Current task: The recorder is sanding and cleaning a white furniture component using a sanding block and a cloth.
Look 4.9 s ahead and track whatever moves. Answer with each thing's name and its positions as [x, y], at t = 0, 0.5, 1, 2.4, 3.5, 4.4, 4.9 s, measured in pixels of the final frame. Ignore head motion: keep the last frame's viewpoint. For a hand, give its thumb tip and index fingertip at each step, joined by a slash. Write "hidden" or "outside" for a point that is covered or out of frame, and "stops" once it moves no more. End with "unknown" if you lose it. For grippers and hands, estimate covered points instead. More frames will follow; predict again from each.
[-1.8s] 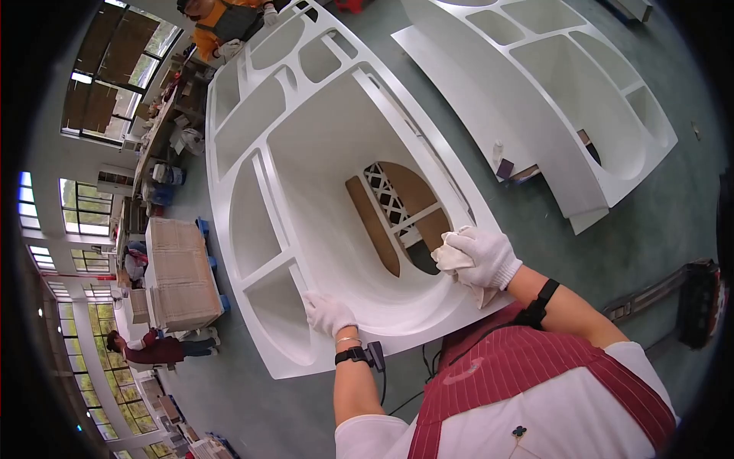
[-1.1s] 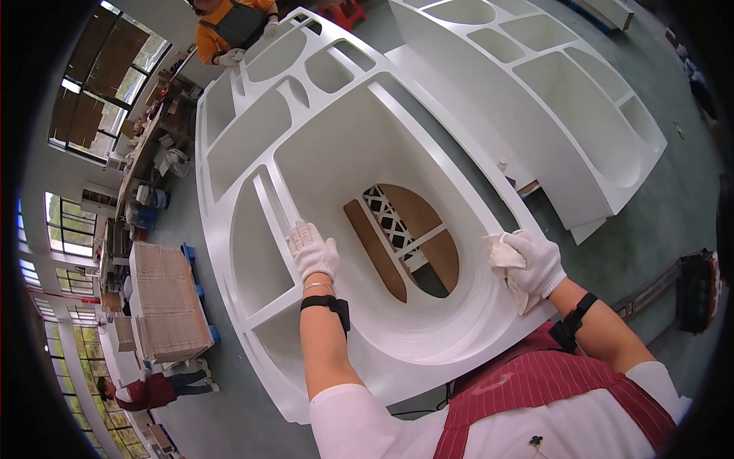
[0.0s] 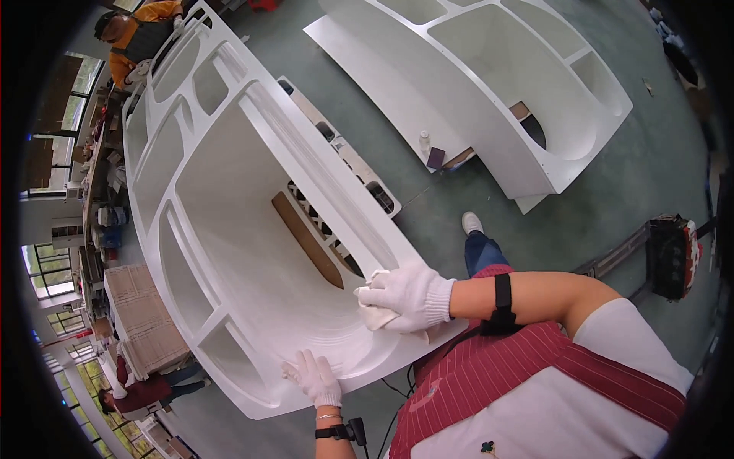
off-white cleaning cloth: [376, 308] [383, 286] hidden [377, 255] [275, 381] [287, 394] [290, 381]
purple and blue sanding block: [436, 158] [436, 158] [436, 158] [424, 158] [312, 354] [288, 360] [293, 344]
left hand: [324, 359]/[305, 354] [405, 283]/[368, 271] [404, 339]/[374, 354] [401, 268]/[369, 257] [252, 378]/[254, 370] [268, 359]/[276, 362] [282, 378]/[275, 367]
right hand: [384, 321]/[371, 299] [443, 256]/[404, 260] [439, 177]/[458, 170] [447, 139]/[399, 155] [315, 369]/[276, 357] [277, 375]/[261, 338] [287, 368]/[277, 325]

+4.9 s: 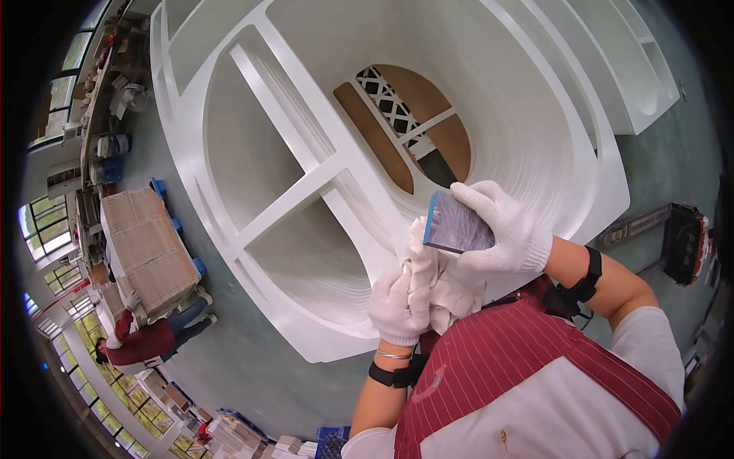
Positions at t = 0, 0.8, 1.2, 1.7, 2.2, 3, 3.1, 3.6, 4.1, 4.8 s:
off-white cleaning cloth: [442, 285] [446, 290] [444, 291] [446, 290] [439, 297] [409, 319] [413, 321] [402, 316] [414, 319] [409, 312]
purple and blue sanding block: [458, 224] [361, 108] [388, 175] [298, 41] [416, 192] [288, 31] [294, 41] [471, 244] [290, 38] [507, 203]
left hand: [427, 282]/[414, 267] [432, 302]/[427, 306] [433, 301]/[426, 305] [436, 300]/[427, 297] [424, 304]/[420, 301] [393, 318]/[387, 321] [392, 319]/[386, 320] [387, 318]/[382, 316] [391, 319]/[383, 318] [397, 313]/[383, 303]
right hand: [462, 257]/[459, 185] [363, 138]/[368, 89] [410, 211]/[387, 159] [299, 52]/[312, 23] [427, 224]/[405, 174] [282, 44]/[293, 19] [295, 50]/[305, 22] [488, 266]/[456, 224] [287, 43]/[299, 18] [519, 236]/[504, 180]

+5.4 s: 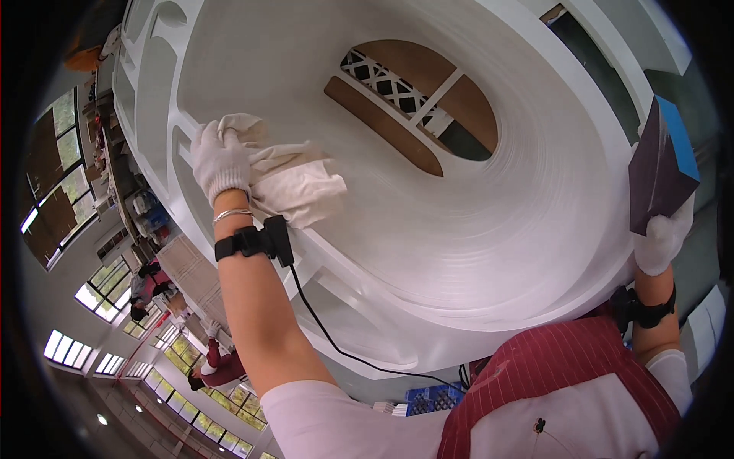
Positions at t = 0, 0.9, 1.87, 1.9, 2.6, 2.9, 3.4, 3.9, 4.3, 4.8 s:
off-white cleaning cloth: [287, 178] [469, 297] [346, 226] [343, 233] [275, 264] stops
purple and blue sanding block: [662, 164] [647, 163] [581, 134] [539, 147] [208, 94] [315, 173] [216, 121] [232, 165] [203, 119] [241, 173]
left hand: [228, 127]/[215, 125] [429, 309]/[416, 293] [317, 238]/[296, 226] [319, 251]/[300, 241] [266, 280]/[259, 277] stops
right hand: [646, 219]/[664, 131] [657, 226]/[640, 133] [620, 166]/[558, 74] [581, 200]/[518, 69] [203, 116]/[205, 67] [344, 200]/[301, 151] [213, 136]/[191, 94] [245, 163]/[217, 148] [211, 139]/[196, 101] [256, 171]/[232, 150]

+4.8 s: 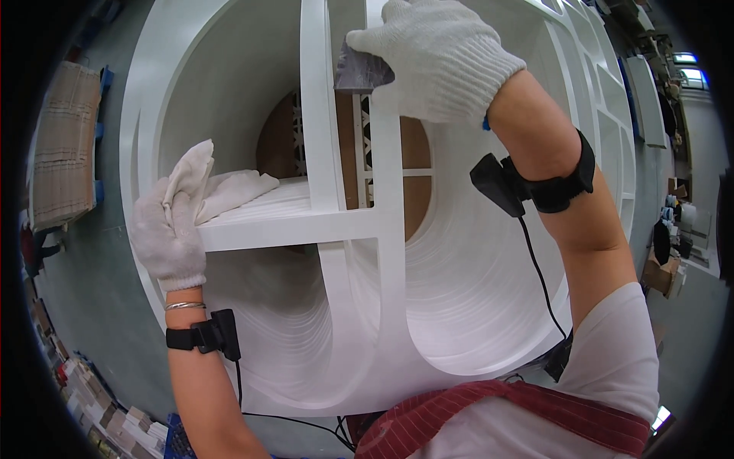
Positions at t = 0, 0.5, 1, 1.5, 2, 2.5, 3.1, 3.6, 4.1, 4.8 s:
off-white cleaning cloth: [218, 187] [220, 189] [214, 189] [193, 173] [385, 231] [441, 358] [579, 152] [561, 110] [558, 247] [313, 353]
purple and blue sanding block: [362, 67] [441, 25] [414, 148] [520, 354] [605, 283] [597, 290] [603, 292] [597, 293] [585, 278] [594, 277]
left hand: [181, 193]/[170, 181] [181, 192]/[170, 182] [177, 187]/[170, 176] [177, 165]/[176, 153] [392, 248]/[406, 229] [465, 390]/[483, 376] [580, 183]/[581, 166] [577, 130]/[566, 108] [540, 264]/[533, 255] [153, 407]/[147, 397]
right hand: [396, 90]/[384, 47] [420, 1]/outside [407, 193]/[426, 120] [510, 378]/[525, 324] [609, 285]/[605, 276] [600, 294]/[589, 278] [596, 306]/[583, 283] [590, 305]/[583, 284] [587, 283]/[585, 269] [601, 289]/[596, 267]

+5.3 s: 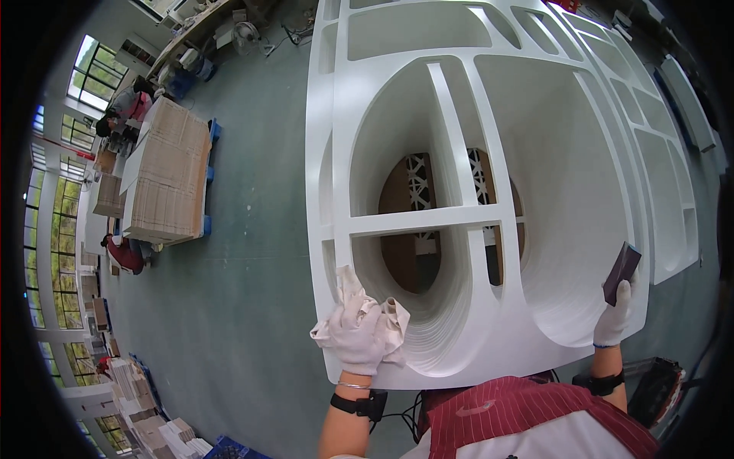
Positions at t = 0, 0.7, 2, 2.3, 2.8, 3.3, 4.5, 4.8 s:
off-white cleaning cloth: [369, 312] [385, 247] hidden hidden [526, 349] [643, 284] hidden hidden
purple and blue sanding block: [622, 273] [663, 311] [603, 222] [600, 198] stops
white cut-out furniture panel: [479, 98] [479, 98] [479, 98] [479, 98] [479, 98] [479, 98] [484, 74] [535, 20]
left hand: [384, 319]/[377, 307] [361, 223]/[353, 214] [506, 368]/[492, 363] [523, 356]/[505, 357] [535, 344]/[523, 335] [673, 321]/[664, 287] [570, 350]/[571, 340] [621, 348]/[626, 332]
right hand: [627, 282]/[628, 262] [664, 318]/[667, 304] [598, 223]/[607, 224] [602, 227]/[609, 225] [615, 278]/[612, 272] [655, 305]/[658, 275] [594, 390]/[597, 380] [599, 379]/[601, 371]

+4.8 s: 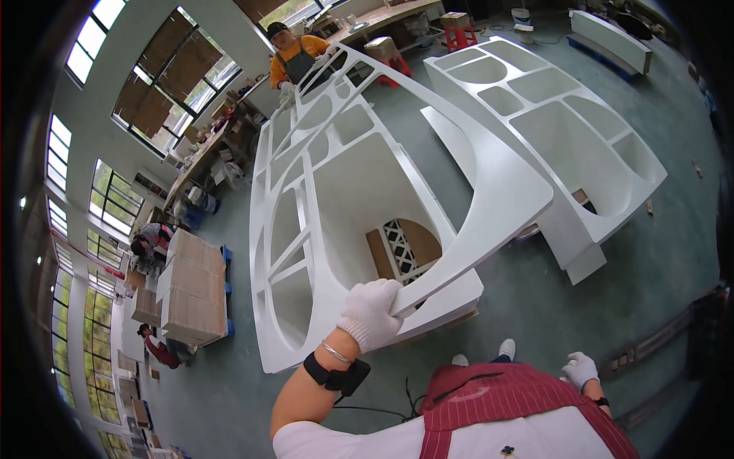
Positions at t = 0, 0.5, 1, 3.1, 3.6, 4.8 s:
off-white cleaning cloth: hidden hidden hidden [421, 292] [406, 325] [365, 336]
white cut-out furniture panel: [312, 135] [313, 76] [276, 116] [314, 213] [320, 193] [305, 196]
left hand: [398, 308]/[397, 294] [248, 163]/[238, 150] [164, 296]/[172, 314] [311, 353]/[322, 358] [310, 353]/[319, 362] [303, 375]/[314, 382]
right hand: [564, 370]/[569, 360] [569, 363]/[573, 354] [579, 356]/[583, 348] [440, 207]/[444, 174] [423, 340]/[413, 319] [374, 325]/[366, 318]

